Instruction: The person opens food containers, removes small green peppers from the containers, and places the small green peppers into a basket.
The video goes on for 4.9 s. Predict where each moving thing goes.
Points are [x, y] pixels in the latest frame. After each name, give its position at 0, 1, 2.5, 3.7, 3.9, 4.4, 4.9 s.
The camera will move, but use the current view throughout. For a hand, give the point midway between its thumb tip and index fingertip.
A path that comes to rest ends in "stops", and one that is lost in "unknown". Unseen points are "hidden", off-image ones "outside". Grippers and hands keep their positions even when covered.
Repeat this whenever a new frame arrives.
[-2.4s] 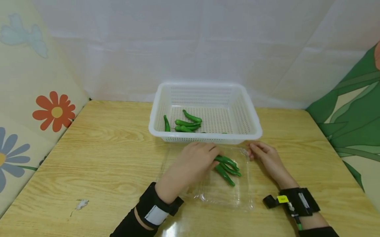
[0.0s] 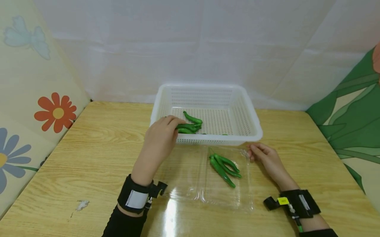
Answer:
small green pepper: [181, 126] [172, 132] stops
pair of small green peppers: [223, 170] [223, 170] [223, 170] [223, 170] [223, 170] [227, 176] [227, 177]
left hand: [188, 126] [188, 129] [202, 132] [230, 171] [231, 173] [230, 173] [229, 176]

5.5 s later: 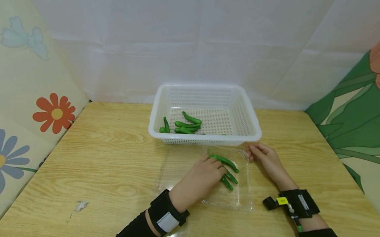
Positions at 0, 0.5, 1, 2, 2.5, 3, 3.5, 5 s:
pair of small green peppers: [226, 177] [225, 177] [220, 181] [219, 186] [220, 187] [221, 185] [229, 180] [239, 170]
left hand: [229, 176] [225, 171] [225, 178] [229, 187] [229, 187] [231, 185] [236, 179] [245, 167]

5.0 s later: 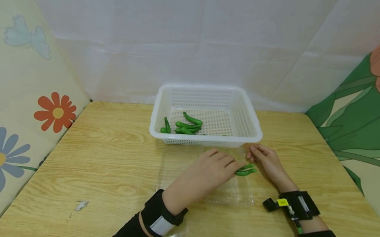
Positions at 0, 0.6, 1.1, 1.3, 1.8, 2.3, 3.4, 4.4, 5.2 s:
pair of small green peppers: [240, 170] [220, 149] [222, 147] [221, 145] [214, 138] [204, 131] [196, 127] [190, 133] [190, 133]
left hand: [246, 168] [226, 146] [227, 144] [226, 141] [220, 136] [211, 128] [204, 129] [205, 131] [215, 135]

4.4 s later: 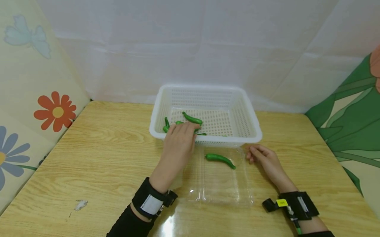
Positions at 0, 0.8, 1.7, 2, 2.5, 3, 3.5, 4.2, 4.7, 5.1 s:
left hand: [205, 131] [215, 136] [230, 150] [234, 158] [231, 163] [221, 165] [218, 167] [232, 171] [229, 173] [227, 174]

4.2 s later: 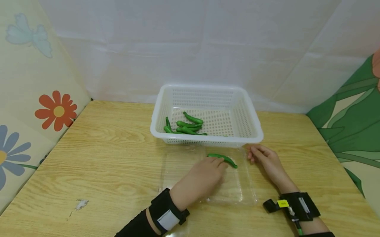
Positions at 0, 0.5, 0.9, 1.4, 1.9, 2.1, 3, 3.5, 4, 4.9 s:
small green pepper: [223, 157] [221, 156] [220, 156] [219, 169] [218, 182] [220, 175] [222, 160] [227, 159] [218, 149] [200, 137]
clear plastic clamshell container: [206, 174] [202, 174] [201, 174] [195, 177] [194, 179] [195, 178] [194, 179] [192, 179] [187, 178] [181, 170]
left hand: [233, 171] [230, 174] [228, 174] [223, 170] [219, 177] [220, 173] [225, 158] [233, 154] [225, 144] [207, 134]

